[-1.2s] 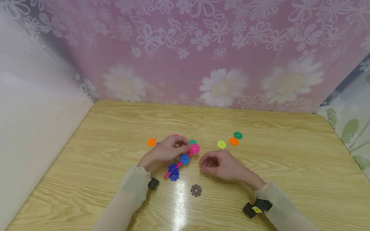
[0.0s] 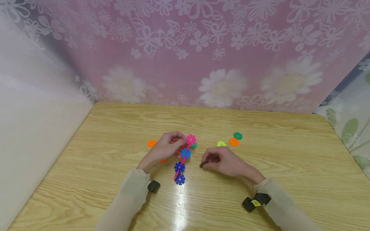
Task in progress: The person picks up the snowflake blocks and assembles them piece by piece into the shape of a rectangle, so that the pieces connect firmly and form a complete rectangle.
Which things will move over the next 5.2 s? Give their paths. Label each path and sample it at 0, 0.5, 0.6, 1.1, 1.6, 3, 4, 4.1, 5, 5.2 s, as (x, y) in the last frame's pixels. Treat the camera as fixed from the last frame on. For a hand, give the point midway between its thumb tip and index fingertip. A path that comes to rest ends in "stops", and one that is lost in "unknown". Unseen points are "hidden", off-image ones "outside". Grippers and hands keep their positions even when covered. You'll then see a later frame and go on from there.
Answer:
brown snowflake block: (204, 164) (204, 137) (203, 137) (201, 140) (200, 141) (200, 142) (194, 138) (191, 137) (184, 136) (185, 137)
left hand: (191, 142) (195, 144) (195, 145) (197, 146) (197, 147) (197, 145) (196, 139) (194, 137) (187, 137) (187, 138)
right hand: (206, 165) (209, 137) (208, 136) (206, 138) (205, 140) (204, 141) (207, 137) (212, 137) (225, 146) (224, 146)

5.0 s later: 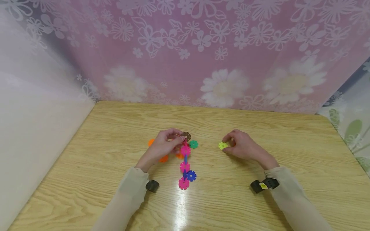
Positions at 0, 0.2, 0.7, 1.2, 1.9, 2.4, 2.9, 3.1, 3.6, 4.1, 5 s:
yellow snowflake block: (223, 146) (223, 146) (223, 146) (223, 147) (223, 147) (219, 144) (207, 140) (202, 138) (197, 138) stops
right hand: (226, 146) (226, 146) (227, 147) (229, 148) (227, 148) (225, 144) (213, 141) (209, 140) (204, 141) stops

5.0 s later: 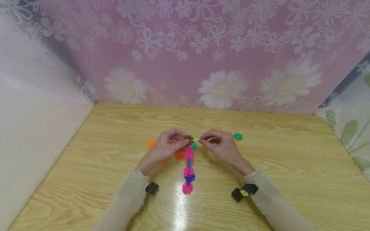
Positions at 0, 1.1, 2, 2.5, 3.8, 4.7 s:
pink and blue snowflake block chain: (189, 164) (208, 169) (210, 171) (207, 168) (210, 144) (202, 141)
brown snowflake block: (190, 139) (189, 159) (191, 161) hidden (204, 130) (202, 137)
yellow snowflake block: (195, 140) (193, 149) (194, 152) (193, 149) (212, 129) (212, 137)
orange snowflake block: (236, 143) (236, 143) (232, 143) (225, 142) (223, 129) (221, 137)
left hand: (192, 139) (196, 153) (199, 154) (199, 151) (217, 130) (217, 139)
right hand: (203, 141) (227, 139) (237, 145) (231, 143) (230, 131) (229, 139)

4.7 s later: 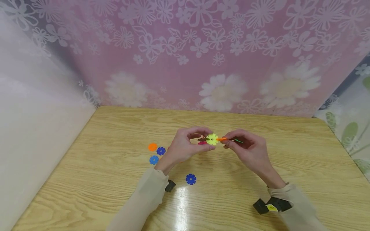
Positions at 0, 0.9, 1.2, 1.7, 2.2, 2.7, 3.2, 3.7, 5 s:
pink and blue snowflake block chain: (202, 143) (201, 142) (197, 142) (194, 143) (196, 143) (196, 143) (194, 139) (198, 152) (196, 153)
brown snowflake block: (202, 139) (200, 138) (197, 139) hidden hidden hidden (193, 140) (195, 137) hidden
yellow snowflake block: (212, 139) (210, 138) (204, 138) (200, 142) (202, 143) (202, 142) (201, 137) stops
orange snowflake block: (221, 139) (218, 138) (214, 141) (210, 144) (211, 144) (212, 144) (212, 139) (214, 136) (215, 138)
green snowflake block: (239, 140) (239, 140) (239, 140) (239, 140) (240, 139) (240, 141) (232, 139) (228, 135) (224, 140)
right hand: (229, 141) (225, 140) (222, 143) (236, 138) (242, 140) (243, 142) (237, 137) (234, 133) (230, 137)

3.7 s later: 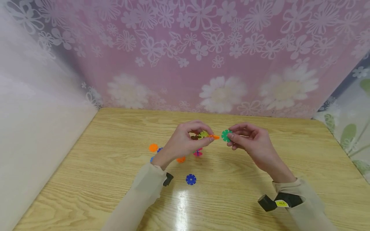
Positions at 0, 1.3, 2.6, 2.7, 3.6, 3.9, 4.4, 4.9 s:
pink and blue snowflake block chain: (198, 152) (196, 153) (195, 152) (195, 152) (193, 153) (191, 152) stops
yellow snowflake block: (204, 135) (204, 136) (201, 134) (201, 135) (193, 137) (187, 136) stops
orange snowflake block: (213, 137) (215, 138) (211, 136) (211, 136) (201, 137) (195, 136) stops
green snowflake block: (227, 135) (223, 140) (220, 137) (219, 137) (210, 137) (204, 135) stops
left hand: (217, 138) (219, 140) (217, 138) (217, 138) (214, 139) (209, 137) stops
right hand: (233, 133) (229, 138) (223, 135) (223, 134) (218, 138) (207, 162) (194, 177) (196, 180)

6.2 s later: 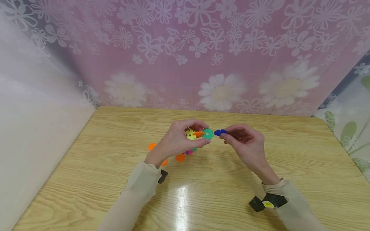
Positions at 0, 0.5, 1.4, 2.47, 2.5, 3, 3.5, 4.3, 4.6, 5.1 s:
pink and blue snowflake block chain: (188, 152) (189, 153) (188, 167) (186, 177) (186, 177) (172, 177) (172, 175) (173, 170) (176, 171) (185, 174)
orange snowflake block: (198, 133) (200, 132) (200, 142) (196, 148) (194, 148) (181, 150) (181, 149) (183, 142) stops
green snowflake block: (208, 133) (209, 132) (210, 144) (205, 150) (203, 150) (190, 151) (189, 149) (191, 142) stops
dark blue snowflake block: (220, 133) (220, 130) (217, 144) (211, 150) (210, 150) (196, 150) (196, 149) (197, 142) (200, 140) (199, 138)
green snowflake block: (194, 150) (194, 150) (194, 150) (194, 150) (194, 150) (194, 150) (191, 146) (205, 141) (211, 143) (208, 144)
left hand: (212, 135) (214, 133) (213, 144) (208, 152) (207, 152) (193, 153) (193, 151) (195, 145) (199, 143) (200, 140)
right hand: (228, 134) (228, 131) (223, 143) (222, 143) (221, 144) (200, 148) (199, 148) (211, 144) (217, 146) (213, 149)

